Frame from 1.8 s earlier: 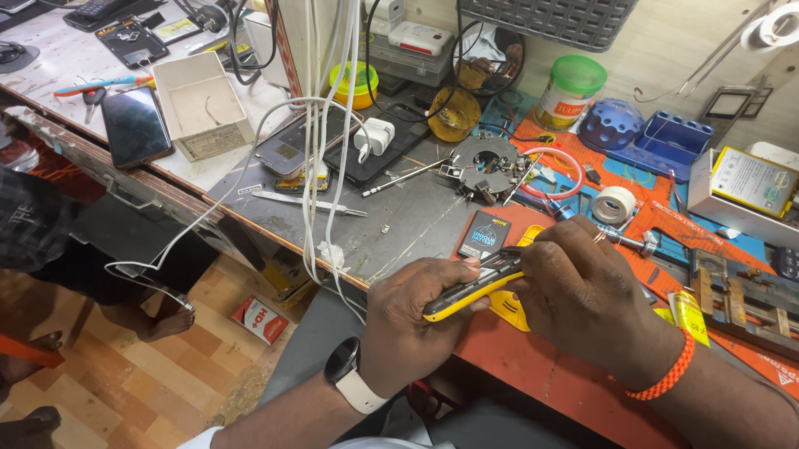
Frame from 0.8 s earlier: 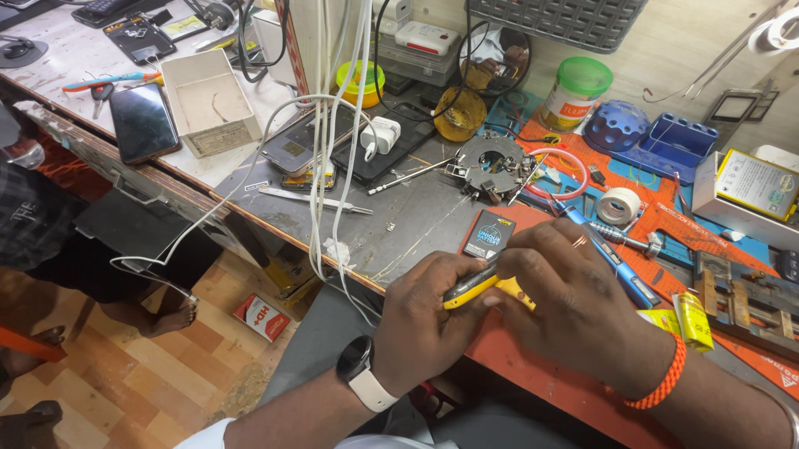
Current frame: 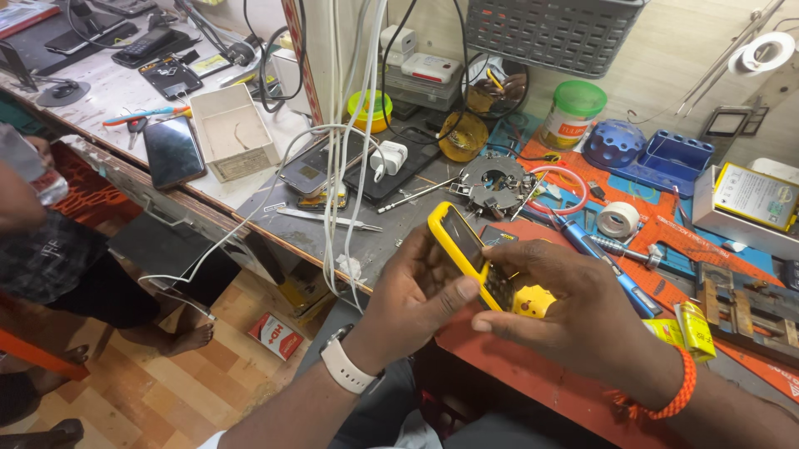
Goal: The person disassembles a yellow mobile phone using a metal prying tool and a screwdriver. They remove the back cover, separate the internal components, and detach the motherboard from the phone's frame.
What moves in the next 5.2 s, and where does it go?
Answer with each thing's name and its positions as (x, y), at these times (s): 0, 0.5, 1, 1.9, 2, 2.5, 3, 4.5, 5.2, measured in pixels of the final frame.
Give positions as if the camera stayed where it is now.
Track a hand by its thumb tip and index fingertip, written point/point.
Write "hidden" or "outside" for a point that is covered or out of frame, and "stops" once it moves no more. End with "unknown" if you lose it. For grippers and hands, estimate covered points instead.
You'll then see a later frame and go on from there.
yellow phone front housing: (469, 256) (469, 253) (508, 235) (525, 260) (495, 228) stops
phone motherboard with screen: hidden hidden (464, 246) (460, 234) (479, 235) (491, 236) (497, 237) (500, 244) (496, 232)
black phone inner frame: hidden hidden (469, 246) (460, 234) (479, 234) (491, 233) (497, 235) (500, 240) (502, 230)
translucent rubber keypad: hidden hidden (476, 311) (498, 309) stops
left hand: (472, 287)/(458, 216) (474, 297)/(441, 189) (468, 293)/(451, 193) (442, 237)/(472, 201) (453, 242)/(483, 202) (478, 267)/(495, 225) (475, 268)/(497, 230) (473, 270)/(483, 255) (488, 263)/(493, 212)
right hand: (482, 326)/(489, 252) (488, 320)/(475, 250) (533, 255)/(504, 227) (506, 282)/(514, 243) (508, 279)/(506, 248) (526, 263)/(505, 247) (534, 262)/(507, 248) (522, 276)/(503, 263) (521, 268)/(501, 246)

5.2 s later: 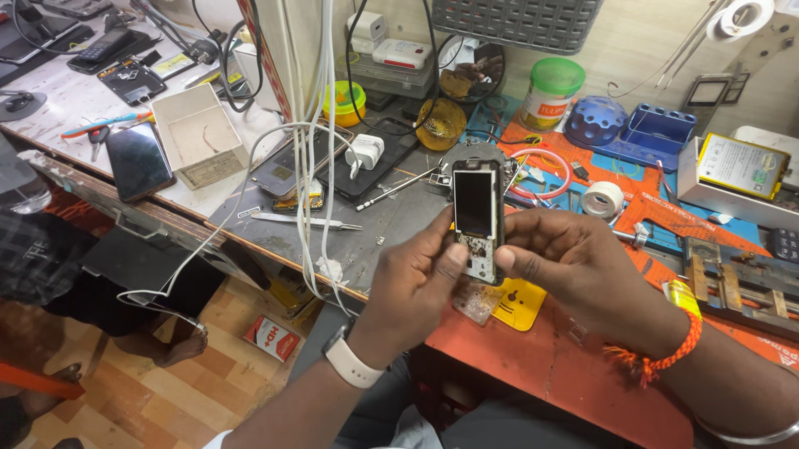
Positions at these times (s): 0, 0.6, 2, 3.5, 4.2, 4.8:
phone motherboard with screen: (476, 222) (474, 226) (505, 248) (500, 245) (503, 247) (502, 258)
black phone inner frame: (482, 220) (486, 223) (510, 245) (506, 243) (509, 245) (508, 256)
left hand: (468, 255)/(472, 202) (481, 290)/(484, 210) (478, 296)/(447, 201) (470, 285)/(435, 206) (479, 293)/(445, 202) (486, 306)/(468, 231)
right hand: (503, 258)/(482, 236) (496, 275)/(478, 237) (505, 292)/(480, 222) (496, 290)/(483, 222) (500, 291)/(480, 224) (511, 304)/(490, 230)

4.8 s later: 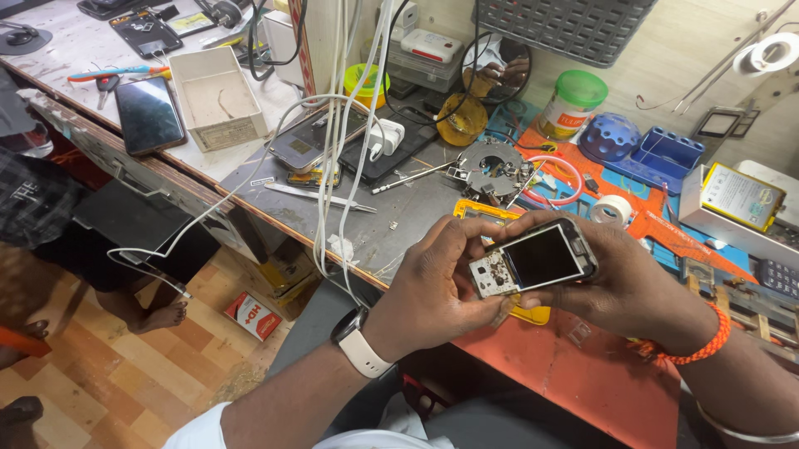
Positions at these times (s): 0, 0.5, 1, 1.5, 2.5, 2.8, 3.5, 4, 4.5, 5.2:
phone motherboard with screen: (528, 261) (524, 254) (517, 252) (508, 240) (482, 277) (482, 270) (476, 254) (503, 264) (526, 263) (455, 274)
black phone inner frame: (534, 259) (533, 256) (538, 258) (542, 251) (507, 277) (514, 273) (506, 256) (511, 247) (523, 246) (454, 257)
left hand: (508, 306)/(500, 229) (510, 308)/(499, 247) (509, 302)/(498, 256) (500, 290)/(494, 251) (494, 269)/(497, 234) (495, 267)/(492, 234) (488, 260)/(475, 218) (503, 289)/(490, 235) (493, 283)/(506, 251) (447, 295)/(453, 267)
right hand: (529, 307)/(516, 232) (523, 307)/(514, 231) (525, 300)/(510, 241) (527, 289)/(514, 239) (507, 294)/(494, 205) (513, 282)/(495, 205) (503, 283)/(504, 189) (511, 299)/(499, 216) (512, 283)/(501, 239) (598, 255)/(612, 244)

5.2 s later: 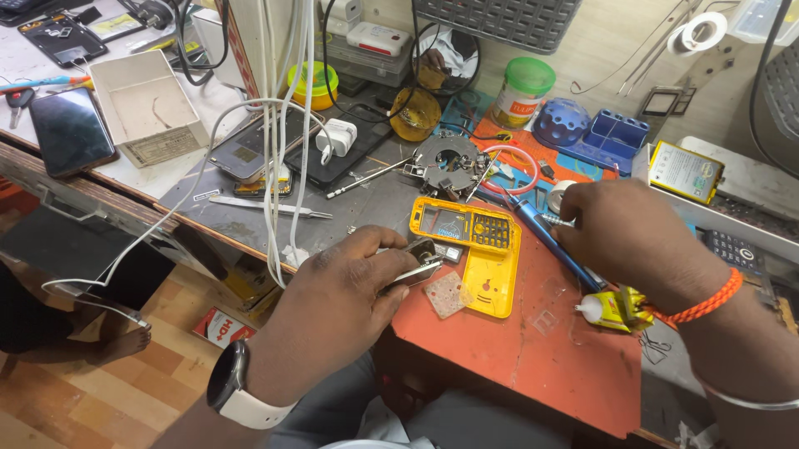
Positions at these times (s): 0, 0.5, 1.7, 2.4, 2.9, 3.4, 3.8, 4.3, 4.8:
blue pen soldering iron: (553, 243) (544, 236) (566, 174) (529, 224) (544, 242) (532, 255) (533, 247) (530, 230) (516, 216)
left hand: (406, 295)/(410, 266) (404, 304)/(410, 275) (394, 300)/(408, 271) (394, 304)/(408, 275) (385, 309)/(399, 269) (367, 308)/(404, 265) (372, 311)/(410, 266) stops
right hand: (556, 238)/(569, 227) (532, 197)/(537, 184) (564, 199)/(588, 188) (545, 248)/(551, 207) (561, 252)/(587, 216) (548, 268)/(572, 236) (548, 259)/(568, 227) (544, 241)/(558, 211) (528, 227)/(536, 196)

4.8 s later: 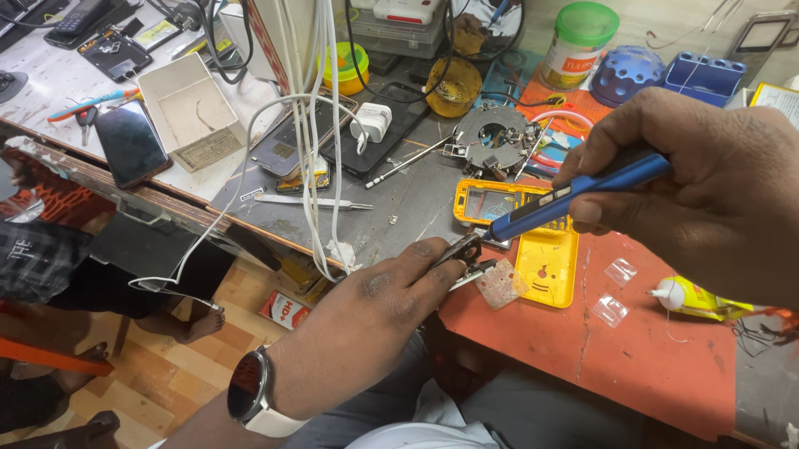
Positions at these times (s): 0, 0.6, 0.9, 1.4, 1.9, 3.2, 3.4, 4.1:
yellow phone front housing: (509, 206) (509, 206) (509, 206) (509, 206) (509, 206) (509, 206) (495, 183) (495, 185)
phone motherboard with screen: (467, 276) (468, 276) (468, 275) (472, 278) (466, 280) (478, 208) (445, 175) (563, 252)
black phone inner frame: (454, 252) (455, 251) (456, 250) (459, 254) (455, 252) (468, 208) (470, 201) (420, 179)
translucent rubber keypad: (499, 284) (499, 284) (499, 284) (499, 284) (499, 284) (499, 284) (477, 238) (474, 226)
yellow phone back cover: (547, 263) (547, 263) (547, 263) (547, 263) (547, 263) (547, 263) (528, 211) (523, 199)
blue pen soldering iron: (572, 197) (563, 184) (559, 175) (554, 171) (654, 159) (696, 180) stops
left hand: (416, 310)/(453, 262) (411, 309)/(454, 265) (410, 309)/(454, 262) (416, 310)/(455, 265) (413, 314)/(452, 265) (465, 210)/(473, 198) (432, 178)/(438, 166) (525, 225)/(572, 256)
right hand: (587, 208)/(596, 171) (561, 185)/(577, 157) (555, 177)/(573, 153) (552, 167)/(566, 147) (665, 150)/(684, 105) (591, 285)/(588, 244) (552, 247)/(577, 237) (610, 249)/(585, 190)

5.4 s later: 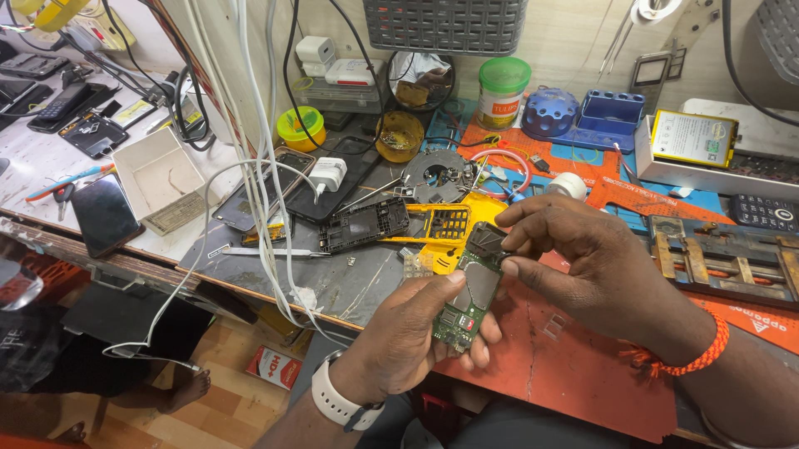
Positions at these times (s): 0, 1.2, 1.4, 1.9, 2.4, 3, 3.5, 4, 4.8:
phone motherboard with screen: (469, 287) (474, 291) (473, 291) (469, 291) (468, 291) (472, 293) (472, 290) (457, 263) (454, 265)
left hand: (451, 272)/(486, 300) (460, 276)/(501, 298) (460, 276)/(502, 298) (455, 276)/(499, 301) (448, 271)/(497, 301) (458, 277)/(501, 303) (443, 269)/(499, 294) (441, 273)/(479, 269) (468, 299)/(477, 284)
right hand: (511, 270)/(511, 253) (514, 266)/(510, 234) (511, 268)/(509, 241) (515, 263)/(507, 243) (516, 261)/(507, 242) (515, 264)/(505, 238) (513, 268)/(510, 231) (510, 285)/(509, 253) (488, 290)/(492, 280)

